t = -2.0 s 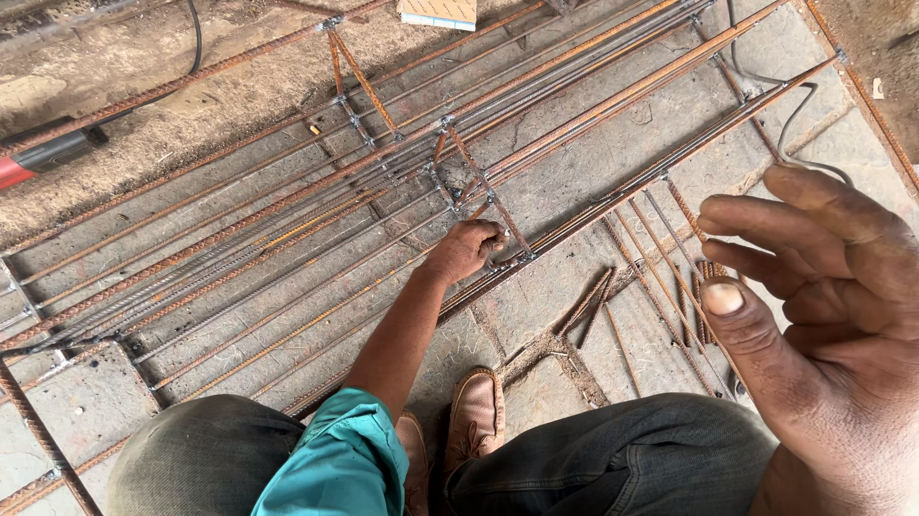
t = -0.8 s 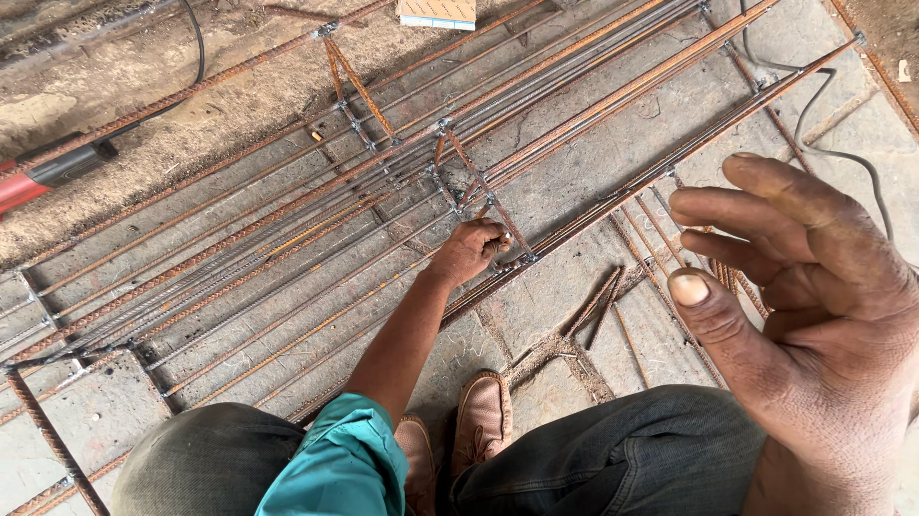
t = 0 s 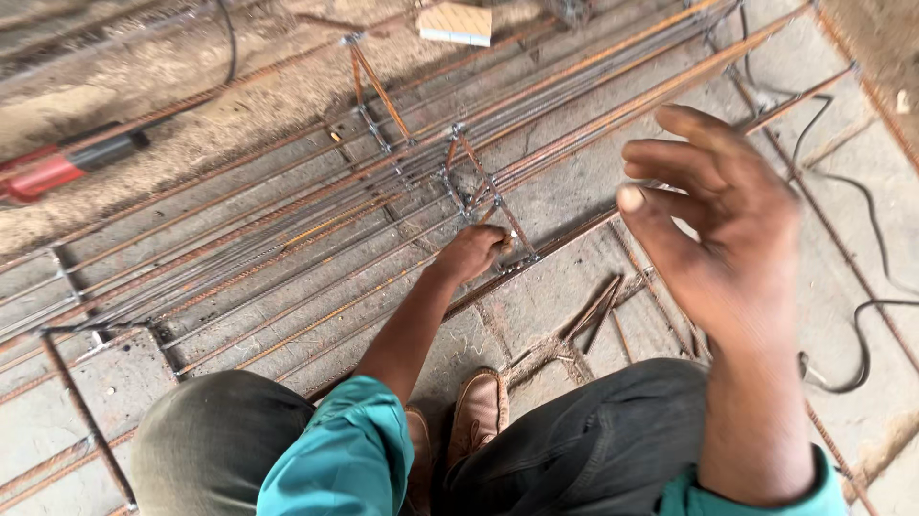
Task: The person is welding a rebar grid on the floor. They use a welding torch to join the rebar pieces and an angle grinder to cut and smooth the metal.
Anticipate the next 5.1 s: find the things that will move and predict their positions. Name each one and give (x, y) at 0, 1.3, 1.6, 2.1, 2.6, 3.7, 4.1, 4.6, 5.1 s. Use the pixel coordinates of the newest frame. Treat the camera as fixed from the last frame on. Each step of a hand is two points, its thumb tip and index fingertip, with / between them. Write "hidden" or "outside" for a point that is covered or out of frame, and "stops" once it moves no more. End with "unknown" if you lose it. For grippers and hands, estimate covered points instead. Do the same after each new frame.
short rebar piece: (503, 244) (328, 210) (326, 209) (317, 209) (306, 209) outside outside outside outside
red and black angle grinder: (46, 171) (46, 171) (46, 171) (46, 171) (46, 171) (46, 171) (46, 171) (46, 171) outside
left hand: (501, 248)/(508, 243) (284, 157)/(307, 150) (279, 161)/(299, 158) (276, 163)/(300, 167) (271, 167)/(285, 165) outside outside outside outside
right hand: (632, 187)/(669, 116) (627, 163)/(520, 170) (637, 164)/(531, 157) (648, 168)/(539, 156) (636, 170)/(530, 159) outside (45, 83)/(50, 57) (137, 152)/(92, 118) (100, 119)/(74, 87)

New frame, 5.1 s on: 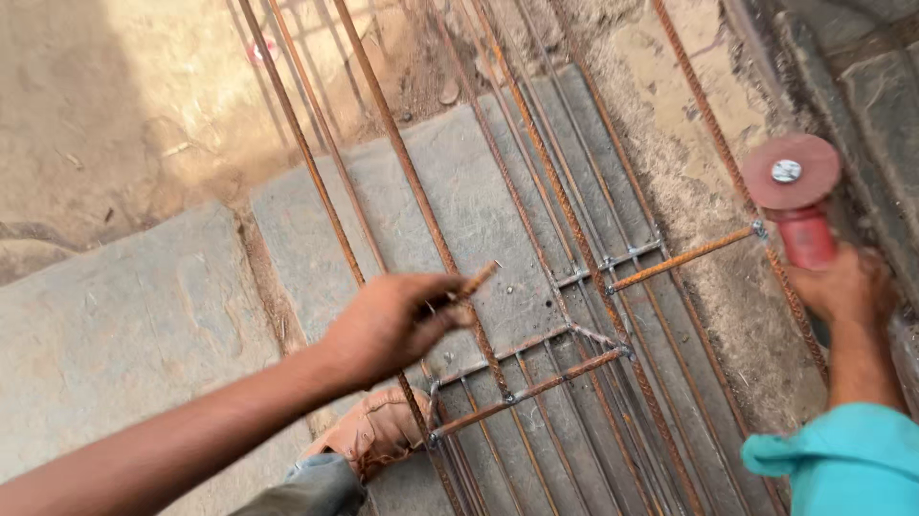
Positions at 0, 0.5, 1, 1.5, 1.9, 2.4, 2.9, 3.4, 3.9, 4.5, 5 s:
short rebar piece: (457, 297) (444, 328) (430, 360) (526, 343) (474, 284) (469, 291) stops
red and black angle grinder: (808, 244) outside hidden outside (612, 422) (606, 421) (601, 411) stops
left hand: (461, 318)/(468, 289) (531, 396)/(543, 296) outside/(682, 356) (551, 386)/(529, 322) (481, 294)/(465, 285) (476, 301)/(462, 291) stops
right hand: (787, 272)/(827, 255) outside (773, 363)/(779, 317) (672, 366)/(713, 322) (596, 397)/(623, 338) (591, 401)/(621, 343) (582, 394)/(612, 335) (581, 389)/(606, 337) (582, 390)/(606, 336) (587, 396)/(613, 338) (593, 402)/(618, 343)

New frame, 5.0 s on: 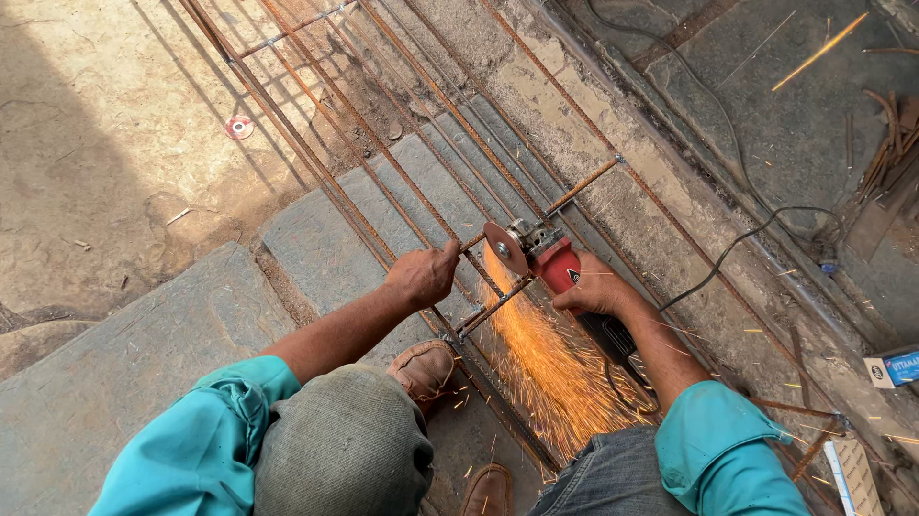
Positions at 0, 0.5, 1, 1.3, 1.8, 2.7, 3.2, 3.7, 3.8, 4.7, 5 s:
short rebar piece: (451, 255) (450, 256) (451, 257) (452, 256) (448, 246) (436, 255) (436, 255) (431, 259) (424, 265) (407, 283) (408, 282)
red and black angle grinder: (561, 269) (562, 270) (558, 266) (566, 263) (546, 258) (640, 188) (704, 189) (877, 116) (806, 139) (642, 226) (651, 223)
left hand: (455, 263)/(446, 257) (457, 263)/(447, 257) (454, 265)/(449, 253) (456, 261)/(449, 257) (447, 250)/(439, 258) (576, 326)/(615, 255) (660, 301)/(622, 218) (454, 272)/(423, 255) (430, 283)/(407, 268) (396, 310)/(383, 300) (397, 309)/(382, 303)
right hand: (559, 308)/(563, 268) (559, 307)/(562, 268) (558, 305)/(563, 268) (563, 298)/(567, 262) (541, 295)/(559, 245) (597, 201)/(604, 205) (666, 194)/(659, 196) (842, 172)/(870, 96) (787, 184)/(804, 125) (631, 240)/(649, 219) (646, 237)/(658, 224)

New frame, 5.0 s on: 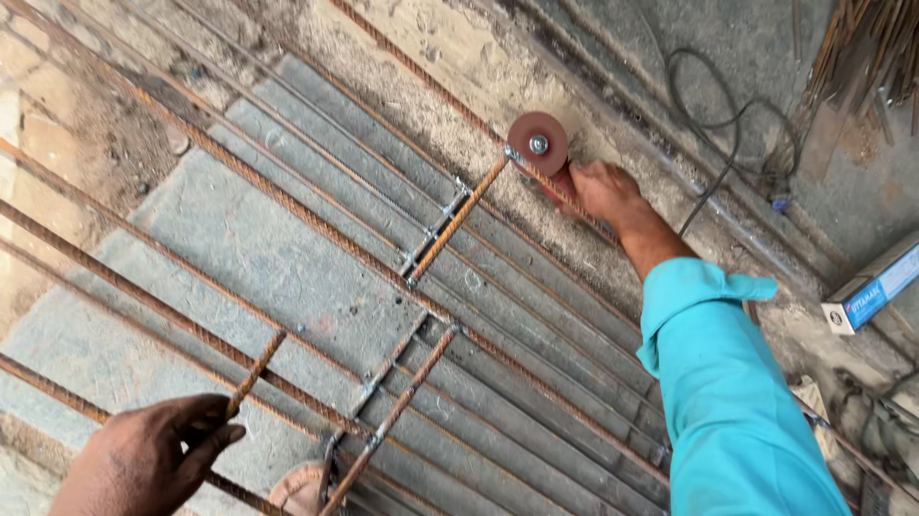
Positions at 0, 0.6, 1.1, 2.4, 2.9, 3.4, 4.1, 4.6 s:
short rebar piece: (240, 393) (248, 387) outside outside outside outside outside outside
left hand: (236, 434)/(219, 420) (250, 422)/(234, 406) outside outside outside outside outside outside
right hand: (567, 199)/(578, 178) (591, 186)/(626, 143) unknown

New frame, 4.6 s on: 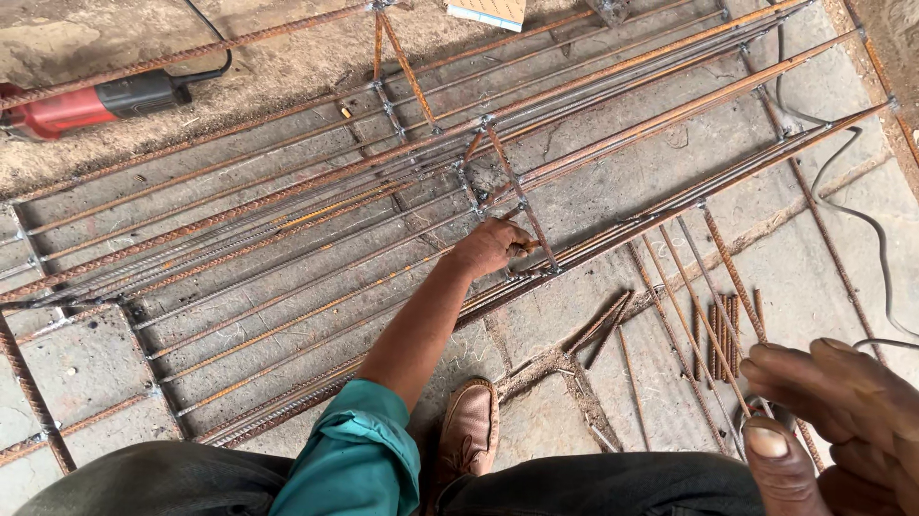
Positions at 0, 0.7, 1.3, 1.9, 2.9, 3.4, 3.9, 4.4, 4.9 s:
short rebar piece: (523, 248) (526, 249) (525, 253) (520, 252) (489, 250) (475, 249) (492, 248) (510, 252) (516, 253)
welding electrode holder with cable: (752, 416) (752, 416) (752, 416) (752, 416) (793, 414) (692, 421) (576, 430) (512, 374) (513, 354)
left hand: (521, 253)/(531, 246) (510, 256)/(533, 244) (507, 256)/(536, 245) (508, 261)/(536, 244) (481, 239)/(493, 233) (478, 250)/(484, 251) (486, 253)/(505, 247) (497, 259)/(520, 249) (498, 253)/(525, 246)
right hand: (767, 439)/(824, 351) (734, 404)/(804, 329) (752, 418)/(822, 340) outside (750, 413)/(776, 385) (568, 504)/(614, 480) (536, 464)/(595, 422) (489, 413)/(535, 363) (498, 384)/(534, 340)

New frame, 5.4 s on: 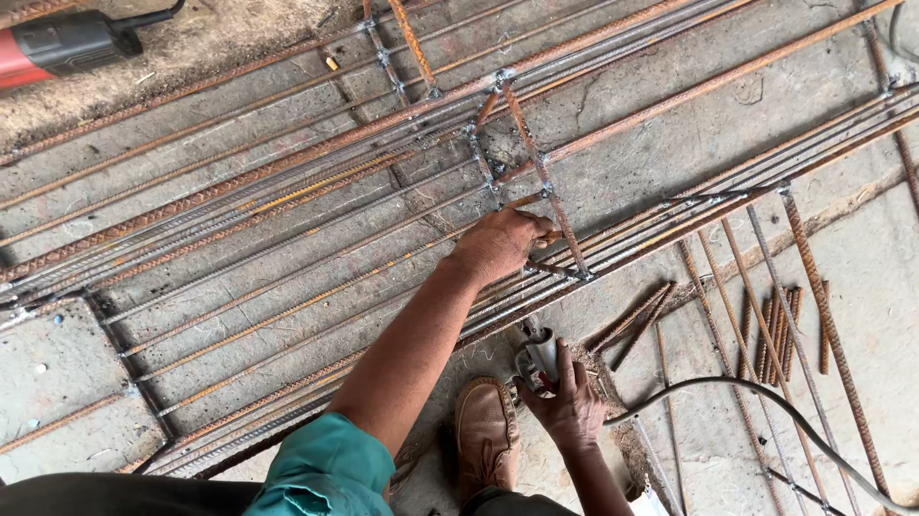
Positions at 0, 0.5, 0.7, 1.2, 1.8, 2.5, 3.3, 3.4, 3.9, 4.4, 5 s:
welding electrode holder with cable: (540, 360) (543, 359) (544, 361) (546, 360) (534, 358) (542, 348) (551, 349) (552, 348) (550, 346) (549, 344) (549, 338)
right hand: (517, 384)/(565, 338) (516, 385)/(571, 338) (516, 388)/(575, 339) (515, 386)/(576, 342) (504, 382)/(565, 341) (532, 369)/(560, 327) (545, 366)/(570, 326) (545, 363)/(566, 325) (539, 356)/(564, 318) stops

